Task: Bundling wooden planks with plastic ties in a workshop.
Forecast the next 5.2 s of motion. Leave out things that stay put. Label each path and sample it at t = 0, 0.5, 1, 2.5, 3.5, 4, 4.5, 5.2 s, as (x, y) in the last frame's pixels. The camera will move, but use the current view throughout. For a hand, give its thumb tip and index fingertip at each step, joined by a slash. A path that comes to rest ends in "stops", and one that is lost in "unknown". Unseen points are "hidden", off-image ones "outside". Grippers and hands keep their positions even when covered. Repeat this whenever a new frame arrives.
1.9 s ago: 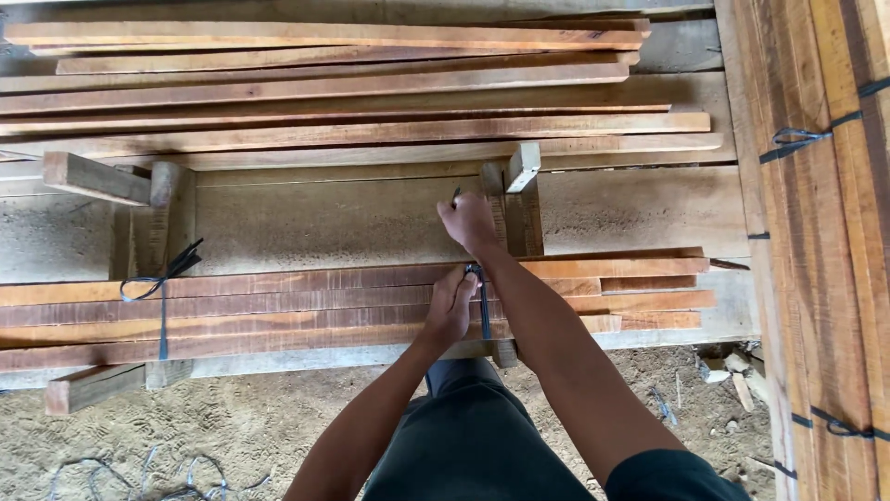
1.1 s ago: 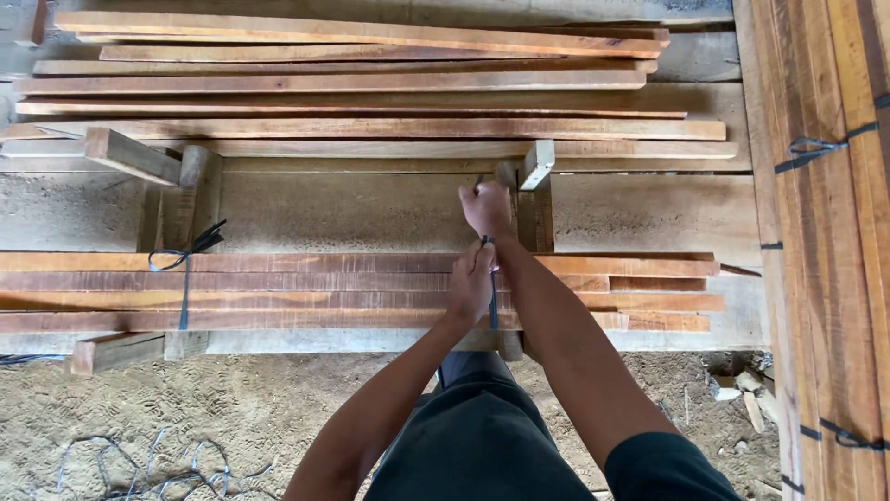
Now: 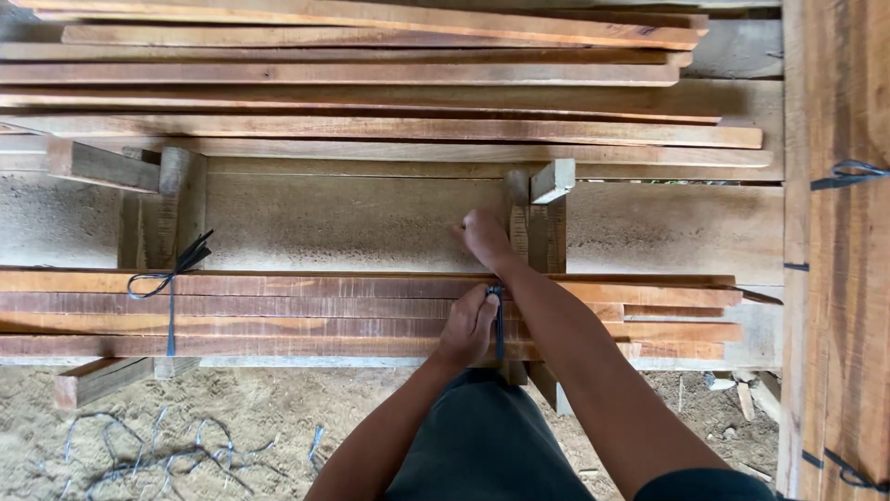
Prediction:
black plastic tie: (498, 302) (495, 285) (500, 312) (497, 310) (506, 313) (501, 323) (500, 309) (501, 304)
left hand: (488, 293)/(495, 315) (493, 282)/(493, 303) (498, 256)/(490, 267) (497, 269)/(490, 275) (508, 290)/(501, 262) (502, 294)/(499, 286) (506, 296)/(497, 282) (501, 287)/(489, 275)
right hand: (453, 223)/(471, 242) (464, 206)/(475, 224) (547, 271)/(536, 290) (495, 316)/(499, 304) (541, 307)/(524, 262) (477, 252)/(467, 207) (505, 307)/(503, 299) (511, 310)/(500, 302)

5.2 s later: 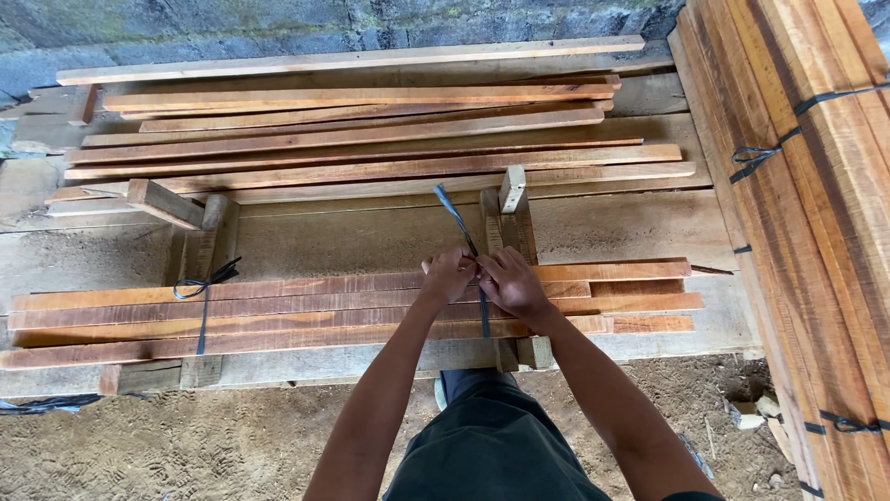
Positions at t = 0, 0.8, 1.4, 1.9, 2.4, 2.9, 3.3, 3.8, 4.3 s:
left hand: (481, 267)/(471, 261) (469, 272)/(457, 255) (472, 273)/(460, 255) (475, 273)/(469, 254) (473, 274)/(476, 255) (476, 272)/(465, 270) (475, 265)/(464, 276) (470, 263)/(458, 265) (454, 253)/(443, 256)

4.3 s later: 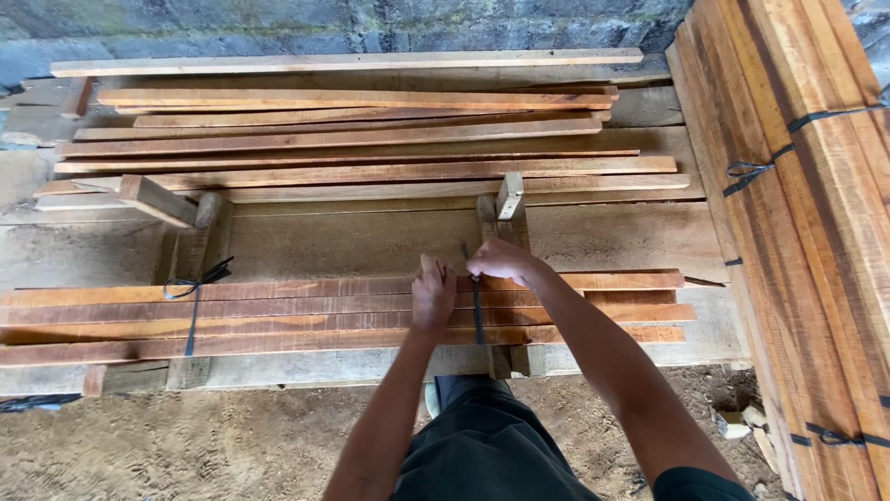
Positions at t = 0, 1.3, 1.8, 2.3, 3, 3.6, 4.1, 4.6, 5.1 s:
tied bundle of wooden planks: (343, 313) (343, 313) (343, 313) (343, 313) (343, 313) (363, 318) stops
left hand: (451, 267)/(441, 270) (468, 289)/(462, 292) (469, 278)/(464, 290) (466, 282)/(471, 289) (470, 281)/(471, 287) (379, 292)/(364, 286) (353, 294)/(344, 277) (350, 290)/(330, 271) (342, 288)/(330, 274)
right hand: (473, 273)/(475, 277) (472, 252)/(462, 232) (467, 243)/(479, 248) (466, 244)/(464, 238) (471, 244)/(473, 235) (485, 260)/(504, 263) (451, 273)/(472, 278) (455, 276)/(473, 278) (450, 275)/(475, 269)

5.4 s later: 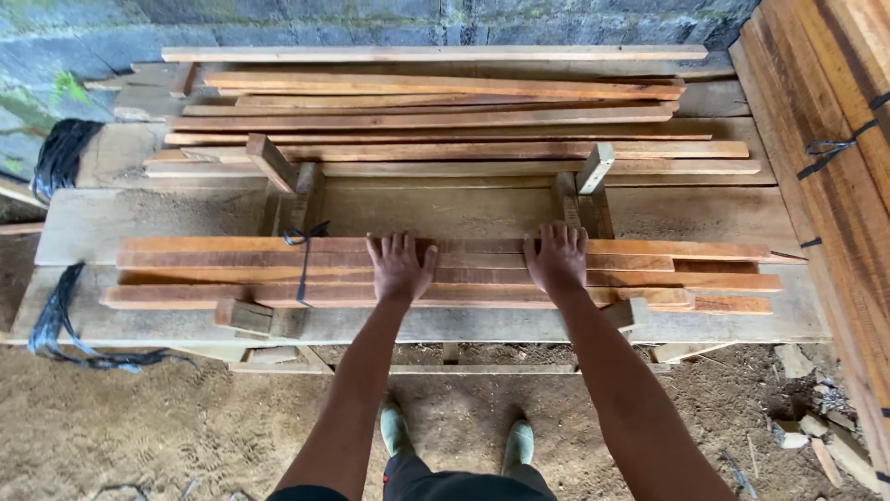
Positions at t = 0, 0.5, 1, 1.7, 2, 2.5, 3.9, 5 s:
tied bundle of wooden planks: (442, 273) (427, 276) (427, 276) (427, 276) (424, 272) (422, 268) (429, 236) (432, 231)
black plastic tie: (561, 267) (561, 267) (561, 267) (561, 267) (554, 246) (548, 238) (567, 236) (568, 234)
left hand: (430, 247)/(413, 234) (425, 257)/(422, 230) (392, 293)/(390, 253) (346, 318)/(337, 255) (321, 306)/(340, 256) (317, 303)/(339, 244) (437, 259)/(433, 205) (441, 246)/(422, 203)
right hand: (528, 239)/(543, 230) (456, 252)/(480, 229) (431, 288)/(444, 249) (502, 318)/(522, 258) (533, 311)/(518, 258) (532, 305)/(518, 247) (451, 269)/(449, 208) (589, 245)/(621, 209)

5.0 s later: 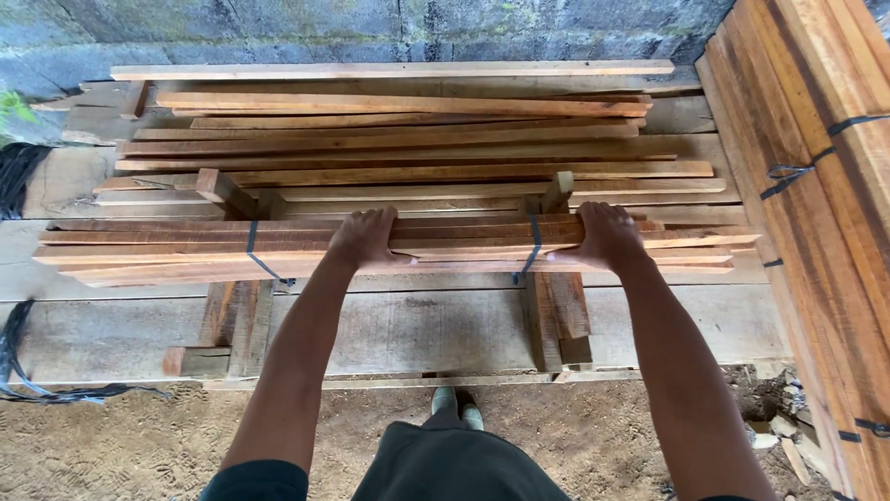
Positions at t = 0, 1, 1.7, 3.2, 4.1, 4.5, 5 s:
tied bundle of wooden planks: (400, 246) (406, 251) (420, 251) (413, 252) (399, 253) (398, 248) (394, 247)
black plastic tie: (535, 246) (553, 251) (567, 279) (552, 257) (493, 290) (492, 281) (508, 222)
left hand: (410, 261)/(390, 218) (518, 277)/(498, 227) (558, 264)/(561, 220) (508, 264)/(521, 213) (387, 267)/(356, 231) stops
right hand: (554, 258)/(584, 223) (562, 262)/(587, 222) (640, 263)/(637, 220) (576, 270)/(586, 225) (451, 269)/(479, 226) stops

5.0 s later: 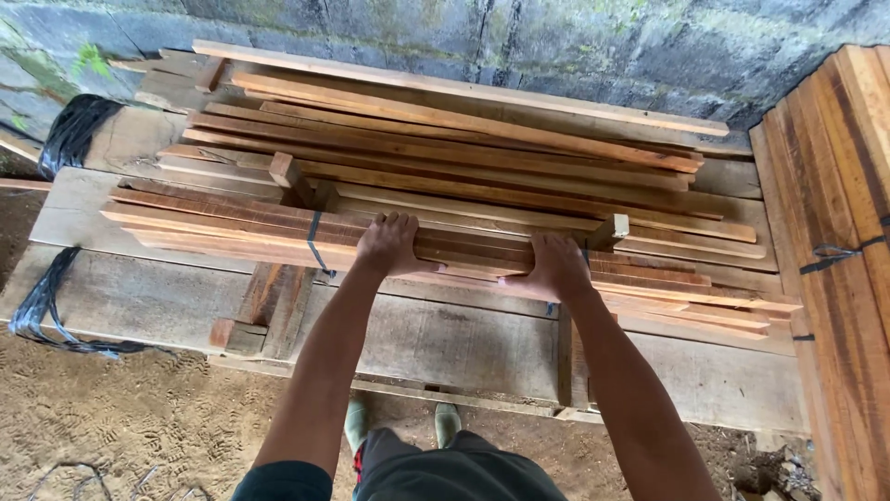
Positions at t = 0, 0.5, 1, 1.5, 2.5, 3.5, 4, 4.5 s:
tied bundle of wooden planks: (448, 259) (448, 262) (435, 269) (429, 270) (425, 260) (322, 258) (310, 256) (334, 255)
black plastic tie: (584, 259) (579, 285) (558, 289) (545, 290) (538, 271) (387, 270) (364, 269) (399, 268)
left hand: (436, 271)/(409, 231) (400, 272)/(389, 232) (321, 265)/(306, 225) (323, 266)/(306, 224) (321, 260)/(304, 214) (140, 248)/(134, 192) (74, 187)/(105, 170) (86, 184)/(122, 177)
right hand: (503, 284)/(532, 248) (441, 280)/(477, 245) (353, 277)/(394, 246) (354, 274)/(392, 245) (357, 266)/(391, 236) (182, 255)/(215, 210) (178, 250)/(221, 205) (162, 250)/(185, 200)

